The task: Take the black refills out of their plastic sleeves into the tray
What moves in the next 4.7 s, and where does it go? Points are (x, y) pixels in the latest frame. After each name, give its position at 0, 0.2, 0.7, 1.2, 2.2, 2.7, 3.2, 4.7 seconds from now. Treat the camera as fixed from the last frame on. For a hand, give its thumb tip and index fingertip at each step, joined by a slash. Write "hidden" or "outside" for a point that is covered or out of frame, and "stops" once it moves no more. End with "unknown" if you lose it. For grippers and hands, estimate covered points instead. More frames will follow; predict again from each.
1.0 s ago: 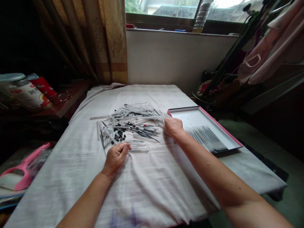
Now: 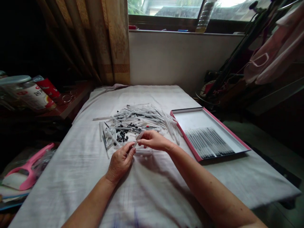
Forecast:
translucent pen barrel: (137, 141) (135, 140) (133, 140) (131, 145) (128, 142) (120, 137) (112, 132) (115, 140)
black pen refill: hidden hidden (159, 104) (162, 126) (142, 136) hidden hidden hidden
left hand: (134, 149)/(136, 143) (132, 147)/(133, 144) (131, 147)/(133, 144) (133, 148)/(134, 146) (129, 147)/(131, 144) (119, 141)/(120, 139) (112, 139)/(115, 137) (119, 140)/(119, 136)
right hand: (137, 141)/(138, 143) (153, 120)/(151, 118) (161, 111)/(156, 107) (161, 124)/(155, 128) (149, 136)/(144, 137) (158, 134)/(155, 134) (130, 136)/(126, 137) (124, 153)/(123, 152)

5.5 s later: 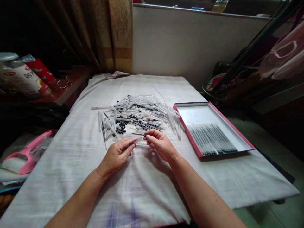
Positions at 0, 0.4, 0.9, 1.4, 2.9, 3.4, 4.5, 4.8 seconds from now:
translucent pen barrel: (134, 141) (135, 142) (135, 144) (135, 145) (137, 144) (139, 145) (141, 135) (128, 136)
small black end plug: (145, 136) (144, 137) (144, 139) (143, 141) (144, 142) (145, 143) (142, 144) (141, 144)
left hand: (135, 146)/(140, 139) (135, 146)/(140, 139) (135, 147)/(140, 140) (134, 148)/(142, 141) (134, 148)/(142, 142) (134, 150)/(143, 142) (131, 140)/(132, 135) (124, 133)/(128, 134)
right hand: (145, 135)/(145, 134) (144, 139)/(144, 136) (144, 141)/(143, 138) (144, 141)/(142, 141) (146, 143)/(144, 145) (145, 142)/(149, 150) (153, 130)/(151, 139) (142, 143)/(143, 151)

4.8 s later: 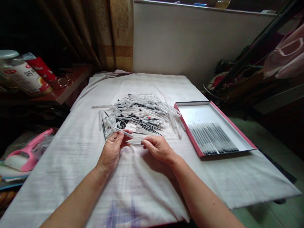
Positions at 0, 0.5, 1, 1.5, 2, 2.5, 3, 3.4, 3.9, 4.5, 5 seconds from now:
translucent pen barrel: (128, 135) (133, 138) (135, 141) (138, 144) (140, 146) (141, 146) (141, 146) (149, 135) (224, 121) (228, 135) (226, 136)
small black end plug: (142, 142) hidden hidden hidden hidden hidden hidden (138, 143) (224, 138) hidden hidden
clear pen cap: hidden (165, 126) (166, 126) (151, 136) (149, 142) (146, 144) (147, 144) (162, 126) (224, 108) hidden hidden
left hand: (125, 131)/(128, 132) (136, 139)/(137, 139) (139, 145)/(139, 140) (139, 148)/(143, 143) (140, 150)/(145, 145) (140, 150)/(144, 148) (140, 150)/(145, 147) (138, 145)/(141, 143) stops
right hand: (143, 141)/(144, 150) (165, 127)/(162, 125) (165, 126)/(164, 123) (150, 137)/(149, 135) (147, 145)/(145, 143) (145, 146)/(146, 150) (145, 146)/(146, 147) (157, 129)/(157, 130) (220, 111)/(221, 106) (223, 127)/(222, 125) (225, 131)/(222, 127)

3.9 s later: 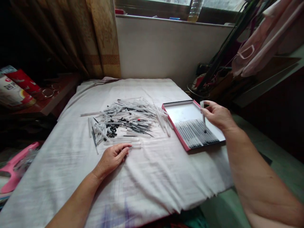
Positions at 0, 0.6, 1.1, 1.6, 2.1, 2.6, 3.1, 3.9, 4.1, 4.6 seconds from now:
translucent pen barrel: (204, 117) (210, 129) (209, 131) hidden hidden hidden hidden hidden hidden hidden
translucent pen barrel: hidden hidden hidden hidden (160, 124) (130, 139) (115, 138) (126, 145) stops
black pen refill: hidden hidden hidden hidden hidden hidden (146, 132) (148, 124) (147, 124) (139, 131)
left hand: (129, 149)/(132, 147) (129, 148)/(131, 146) (129, 148)/(131, 146) (129, 147)/(130, 146) (128, 146)/(129, 146) (126, 142)/(127, 138) (118, 137)/(121, 138) (129, 145)/(130, 140) stops
right hand: (199, 109)/(200, 104) (206, 123)/(205, 121) (207, 125)/(205, 122) (188, 115)/(185, 114) (161, 127)/(164, 126) (139, 145)/(140, 146) (148, 133)/(148, 133) (147, 128)/(146, 124) (142, 127)/(144, 126) (134, 135)/(135, 135)

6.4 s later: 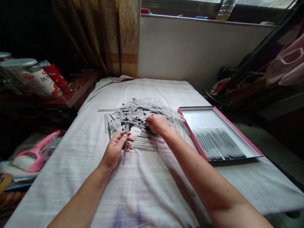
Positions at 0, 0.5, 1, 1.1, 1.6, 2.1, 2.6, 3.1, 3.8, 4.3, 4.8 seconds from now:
translucent pen barrel: (126, 141) (126, 140) (137, 143) (139, 146) (144, 147) stops
small black end plug: hidden (146, 117) (156, 130) (158, 134) (152, 140) (150, 144) stops
left hand: (129, 134)/(130, 135) (130, 135)/(130, 135) (141, 144)/(140, 143) (143, 146)/(143, 146) (146, 150)/(144, 149) (146, 151)/(145, 150) stops
right hand: (147, 121)/(145, 122) (147, 122)/(145, 123) (156, 131)/(153, 129) (159, 133)/(157, 132) (151, 143)/(150, 139) (152, 145)/(149, 144) (153, 145)/(152, 148) (150, 144)/(154, 151) (153, 146)/(150, 146) stops

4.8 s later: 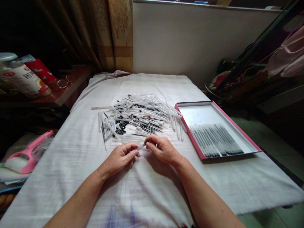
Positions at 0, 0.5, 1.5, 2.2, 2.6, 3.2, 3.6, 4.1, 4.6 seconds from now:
translucent pen barrel: (139, 148) (140, 148) (128, 140) (131, 139) (133, 141) (136, 145) (140, 147) (140, 148) (141, 149)
clear pen cap: hidden hidden hidden hidden (163, 121) (152, 140) (150, 143) (149, 147) (147, 148)
left hand: (141, 151)/(140, 149) (141, 152)/(140, 149) (127, 141)/(130, 139) (133, 143)/(134, 143) (135, 145)/(135, 145) (137, 149)/(140, 145) (138, 151)/(142, 146) (138, 153)/(142, 150) (138, 152)/(141, 150)
right hand: (147, 144)/(144, 145) (146, 143)/(145, 147) (144, 141)/(146, 152) (161, 124)/(160, 121) (163, 122)/(162, 121) (151, 140)/(150, 141) (149, 143)/(147, 143) (149, 148)/(148, 153) (149, 148)/(148, 152)

